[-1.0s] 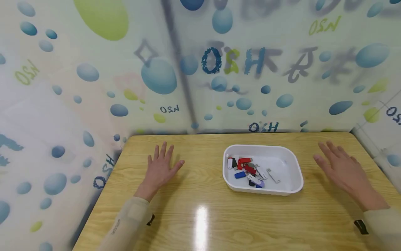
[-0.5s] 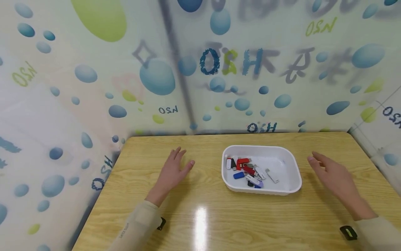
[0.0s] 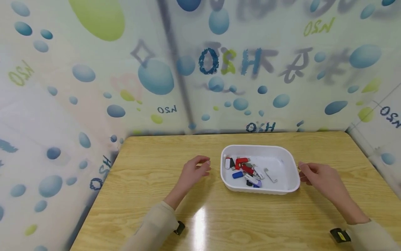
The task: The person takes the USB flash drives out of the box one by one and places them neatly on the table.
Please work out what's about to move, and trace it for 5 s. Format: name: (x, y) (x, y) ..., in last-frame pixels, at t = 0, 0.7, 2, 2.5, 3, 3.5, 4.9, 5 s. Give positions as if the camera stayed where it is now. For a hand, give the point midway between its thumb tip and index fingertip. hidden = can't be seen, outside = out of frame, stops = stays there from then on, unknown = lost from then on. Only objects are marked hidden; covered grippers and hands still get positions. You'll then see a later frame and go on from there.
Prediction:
white plastic box: (260, 169) (260, 169) (249, 167) stops
white and purple USB drive: (253, 181) (253, 181) (253, 181) (253, 181) (253, 181) (241, 173) (263, 157) (270, 155)
left hand: (206, 161) (219, 166) (210, 165) stops
right hand: (295, 167) (293, 168) (281, 167) (279, 156) (237, 174) (235, 180) (257, 161) (264, 160)

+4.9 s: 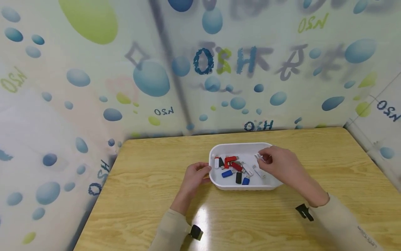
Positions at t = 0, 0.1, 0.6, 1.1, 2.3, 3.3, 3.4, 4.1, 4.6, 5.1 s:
white and purple USB drive: (260, 158) (267, 156) (293, 152) (294, 157) hidden (296, 165) stops
right hand: (256, 160) (262, 159) (288, 154) (292, 158) (283, 150) (252, 166) (251, 168) stops

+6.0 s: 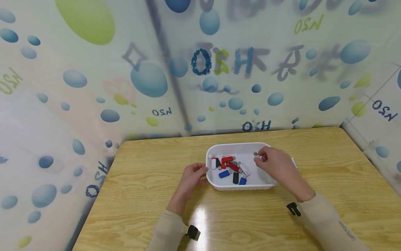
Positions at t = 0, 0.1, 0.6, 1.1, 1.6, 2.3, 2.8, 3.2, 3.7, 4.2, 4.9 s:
white USB drive: (258, 155) (260, 155) (274, 149) (293, 148) (304, 152) (304, 161) (304, 162) (303, 162) (305, 164) stops
right hand: (254, 160) (256, 159) (269, 154) (288, 151) (300, 154) (303, 163) (301, 165) (302, 164) (303, 152) (277, 146) (244, 159)

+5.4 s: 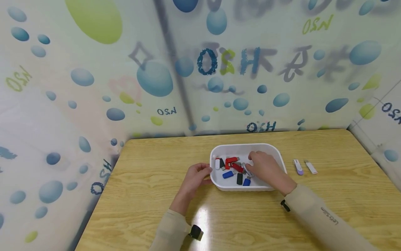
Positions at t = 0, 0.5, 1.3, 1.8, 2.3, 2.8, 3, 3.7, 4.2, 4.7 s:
white and silver USB drive: (247, 170) (246, 167) (247, 166) (249, 165) (255, 159) (263, 155) (270, 153) (298, 148) (313, 151) (320, 154)
right hand: (244, 164) (243, 166) (244, 170) (245, 168) (251, 162) (259, 159) (266, 158) (294, 151) (309, 154) (318, 158)

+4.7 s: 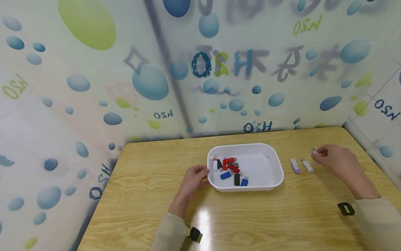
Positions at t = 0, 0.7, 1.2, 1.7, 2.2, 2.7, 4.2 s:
white and silver USB drive: (315, 153) (317, 161) (318, 162) (318, 162) hidden hidden (318, 164)
right hand: (314, 156) (317, 164) (316, 166) (317, 167) (303, 156) (274, 158) (243, 181)

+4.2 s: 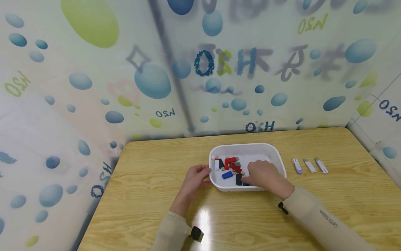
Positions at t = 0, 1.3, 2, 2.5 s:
blue USB drive: (246, 183) (249, 175) (258, 165) (276, 157)
right hand: (244, 181) (246, 180) (254, 168) (272, 161)

